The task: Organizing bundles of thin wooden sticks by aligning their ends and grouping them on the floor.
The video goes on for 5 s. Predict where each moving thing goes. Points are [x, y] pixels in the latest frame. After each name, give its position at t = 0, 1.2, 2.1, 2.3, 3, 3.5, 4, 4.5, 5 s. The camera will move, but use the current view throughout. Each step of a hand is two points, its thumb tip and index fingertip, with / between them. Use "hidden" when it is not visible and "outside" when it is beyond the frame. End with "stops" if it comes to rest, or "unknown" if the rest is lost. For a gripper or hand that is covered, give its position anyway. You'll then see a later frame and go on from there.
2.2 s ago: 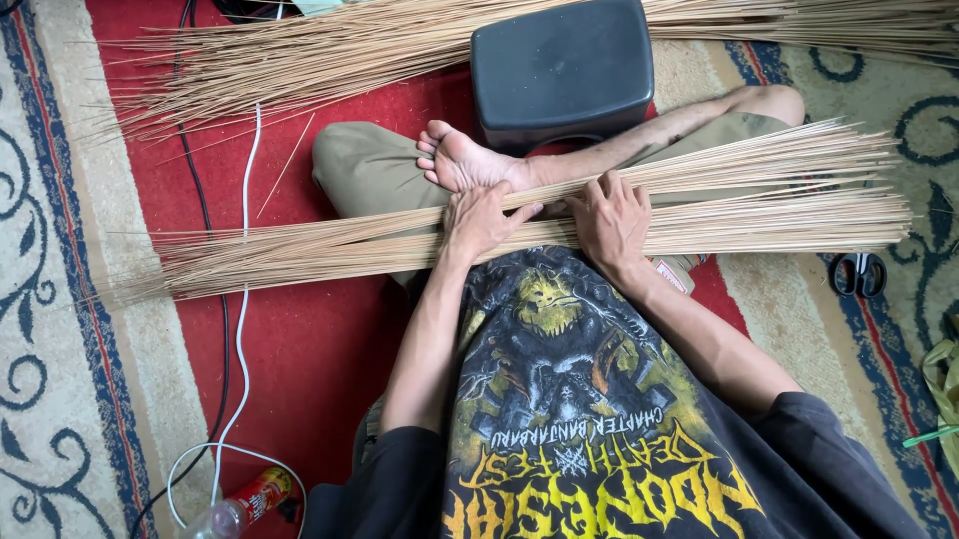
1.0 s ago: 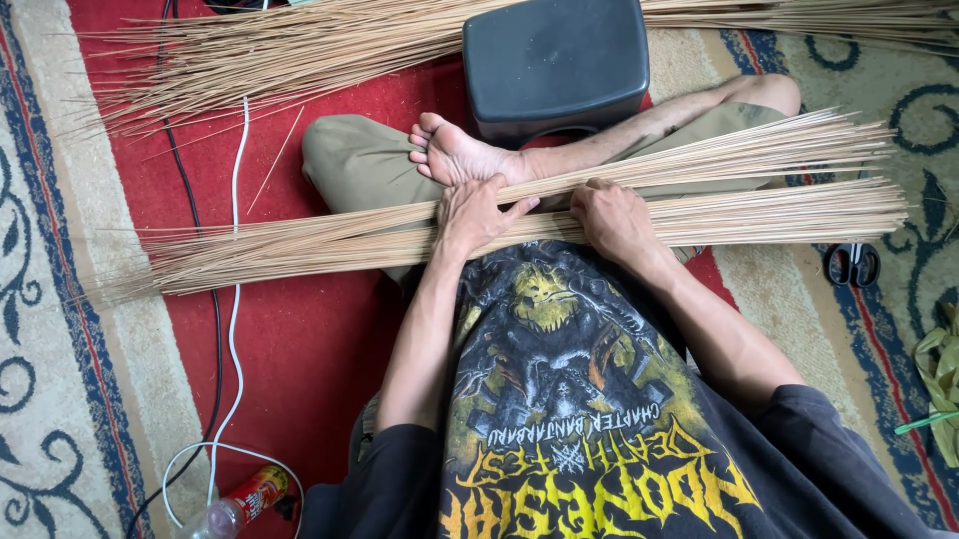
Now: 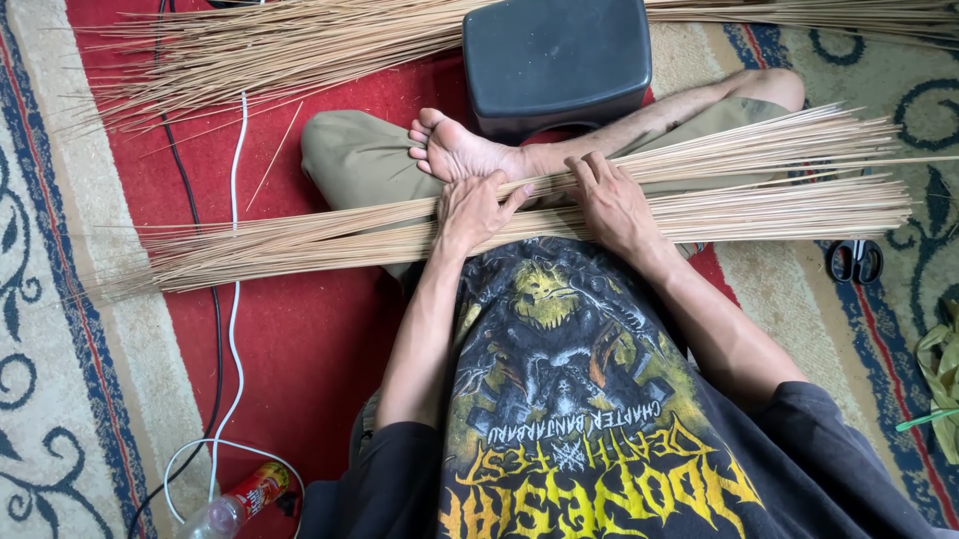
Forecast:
right hand: [569, 192]/[571, 161] [565, 184]/[563, 160] [565, 187]/[574, 173] [562, 187]/[574, 176] [567, 200]/[582, 203] [574, 211]/[575, 207] [570, 207]/[577, 204] [574, 185]/[582, 189] [576, 180]/[586, 186]

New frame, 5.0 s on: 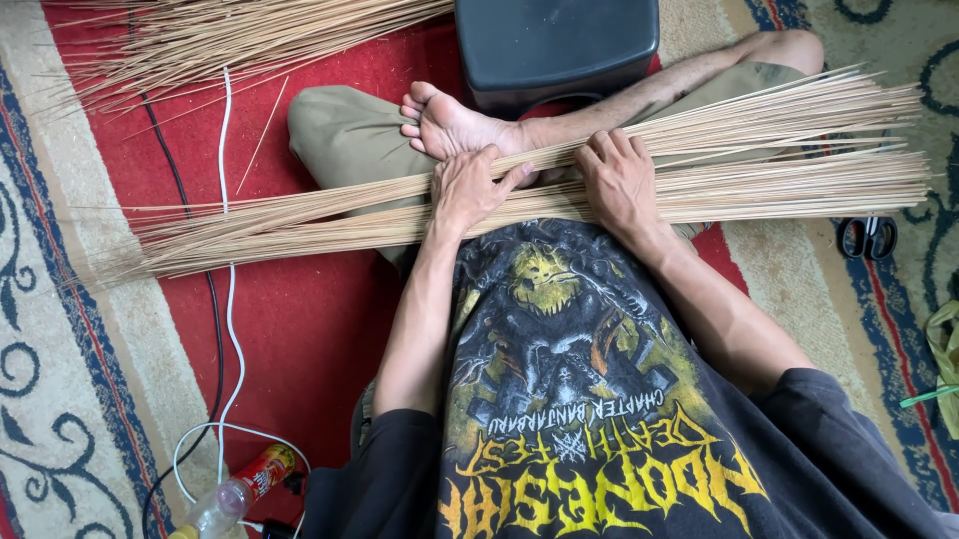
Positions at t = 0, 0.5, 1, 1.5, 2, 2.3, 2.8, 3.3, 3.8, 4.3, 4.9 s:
bundle of thin wooden sticks: [539, 157] [540, 153] [557, 125] [570, 68] [576, 26] [575, 7] outside [580, 2] [579, 5] [576, 4] [543, 11]
bundle of thin wooden sticks: [542, 204] [543, 203] [556, 207] [564, 214] stops
left hand: [525, 166]/[497, 171] [524, 163]/[496, 167] [535, 153]/[501, 153] [534, 111]/[519, 102] [549, 84]/[533, 65] [555, 91]/[535, 50] [561, 86]/[537, 36] [564, 86]/[538, 18] [564, 80]/[537, 26] [564, 82]/[534, 25] [553, 139]/[528, 87]
right hand: [575, 155]/[586, 161] [577, 166]/[587, 169] [592, 193]/[591, 189] [652, 93]/[647, 69] [621, 86]/[637, 53] [613, 82]/[627, 26] [601, 86]/[622, 9] [591, 84]/[623, 8] [587, 84]/[617, 8] [583, 88]/[617, 8] [595, 141]/[616, 94]

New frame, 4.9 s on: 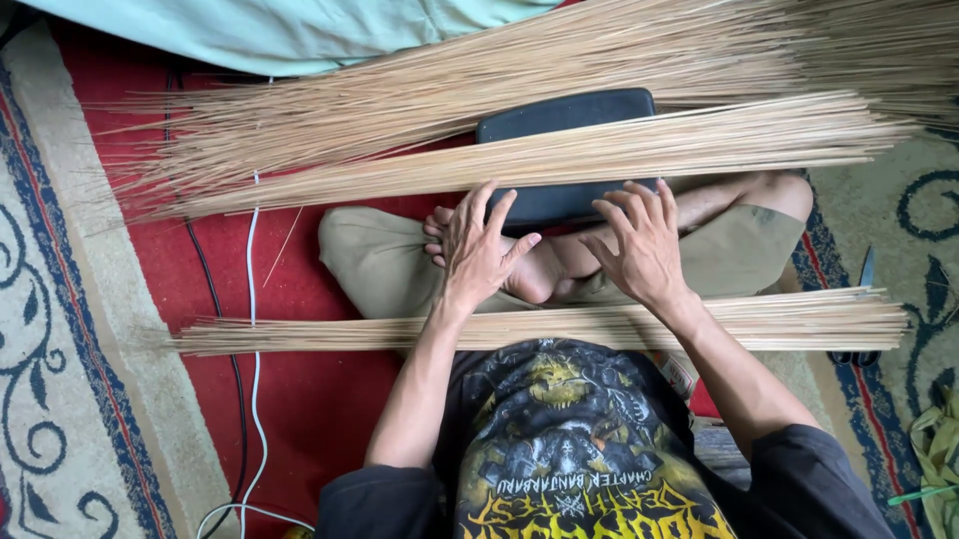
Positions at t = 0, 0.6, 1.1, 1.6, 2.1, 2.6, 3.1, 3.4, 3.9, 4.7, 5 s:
bundle of thin wooden sticks: [545, 326] [540, 312] [538, 309] [537, 309] [534, 304] [538, 303] [534, 307] [534, 308] [537, 301] stops
left hand: [539, 241]/[515, 193] [518, 298]/[519, 291] [513, 297]/[515, 289] [512, 292]/[511, 288] [513, 285]/[512, 283] [515, 283]/[509, 282] [515, 286]/[509, 286] [513, 284]/[509, 285] stops
right hand: [577, 241]/[595, 202] [577, 297]/[581, 287] [576, 290]/[584, 282] [576, 292]/[584, 287] [570, 284]/[581, 280] [573, 283]/[582, 280] [575, 282]/[584, 280] [574, 270]/[581, 268] [567, 274]/[571, 265] [567, 278]/[572, 274] [567, 278]/[573, 273]

